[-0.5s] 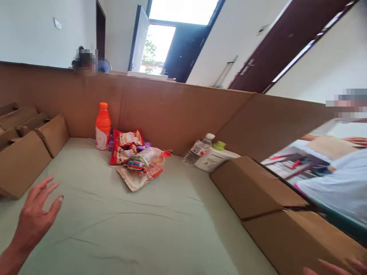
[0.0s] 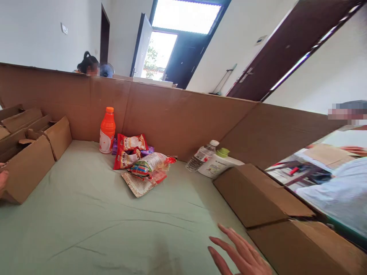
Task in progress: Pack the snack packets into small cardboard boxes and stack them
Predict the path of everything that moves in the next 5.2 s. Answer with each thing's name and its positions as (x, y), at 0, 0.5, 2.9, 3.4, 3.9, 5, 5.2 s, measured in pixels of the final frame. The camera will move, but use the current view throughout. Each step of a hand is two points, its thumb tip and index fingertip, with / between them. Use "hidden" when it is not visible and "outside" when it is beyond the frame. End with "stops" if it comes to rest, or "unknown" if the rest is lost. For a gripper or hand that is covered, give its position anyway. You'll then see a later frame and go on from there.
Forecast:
small cardboard box: (72, 191) (114, 221) hidden hidden hidden (127, 234) (128, 234)
clear colorful snack bag: (150, 163) (150, 163) (150, 163) (153, 157) (198, 187) (126, 232) (126, 232)
right hand: (210, 249)/(208, 241) (187, 258)/(182, 238) (173, 182)/(165, 171) (162, 162)/(158, 163) (204, 212)/(204, 222) outside/(181, 245) outside/(168, 245)

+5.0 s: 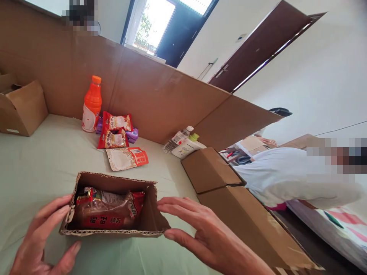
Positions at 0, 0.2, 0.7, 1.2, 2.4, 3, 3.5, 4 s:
small cardboard box: (112, 208) (113, 208) (117, 206) (117, 206) (214, 176) (203, 158) (184, 158) (184, 158)
right hand: (166, 233)/(157, 210) (155, 248)/(146, 212) (152, 229)/(144, 209) (139, 229)/(133, 200) (195, 189)/(196, 171) (196, 163)/(201, 156) (143, 200)/(140, 194) (137, 201)/(134, 192)

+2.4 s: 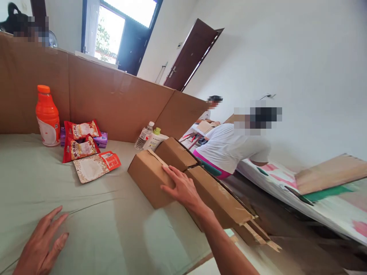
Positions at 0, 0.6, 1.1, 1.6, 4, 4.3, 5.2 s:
small cardboard box: (152, 177) (157, 158) (155, 161) stops
small taped cardboard box: outside outside outside outside hidden (48, 225) (47, 213)
red snack packet: (80, 149) (80, 149) (80, 149) (80, 149) (80, 122) (30, 213) (29, 212)
right hand: (163, 185)/(161, 167) (161, 159)/(165, 151) (121, 209)/(118, 203) (115, 212)/(112, 203) (88, 141)/(91, 142) (69, 198)/(67, 207) unknown

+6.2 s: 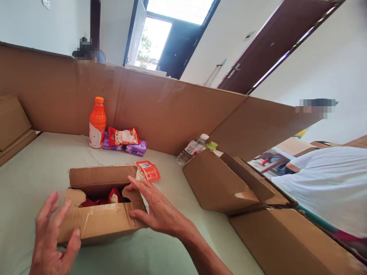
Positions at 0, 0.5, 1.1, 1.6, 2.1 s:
small taped cardboard box: (103, 210) (104, 210) (100, 223) (252, 261) (263, 245)
left hand: (73, 225)/(69, 202) (75, 219)/(80, 197) (69, 229)/(80, 218) unknown
right hand: (133, 212)/(128, 178) (132, 234)/(127, 200) (131, 261)/(125, 218) outside (286, 266)/(302, 262)

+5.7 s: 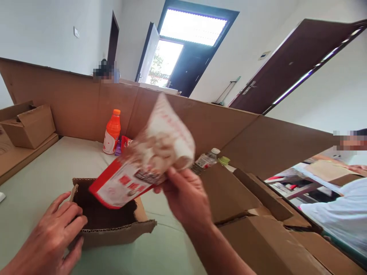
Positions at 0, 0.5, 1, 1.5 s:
flat white and orange snack pouch: (146, 160) (101, 208) (110, 201) hidden
left hand: (79, 227)/(87, 234) (73, 233)/(75, 244) (76, 230)/(75, 244) (77, 235)/(78, 246)
right hand: (166, 171)/(160, 176) (133, 215)/(131, 222) (123, 216)/(119, 217) (94, 234)/(94, 234)

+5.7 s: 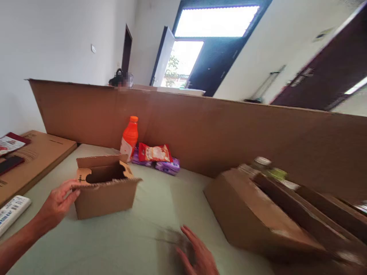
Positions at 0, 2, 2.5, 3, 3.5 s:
small cardboard box: (106, 187) hidden hidden (154, 237) (160, 241)
red snack packet: (155, 154) (155, 154) (152, 151) (191, 202) (137, 232)
right hand: (180, 250)/(180, 230) (186, 176)/(175, 170) (155, 148)/(157, 150) (200, 218)/(200, 219) (153, 243)/(152, 246)

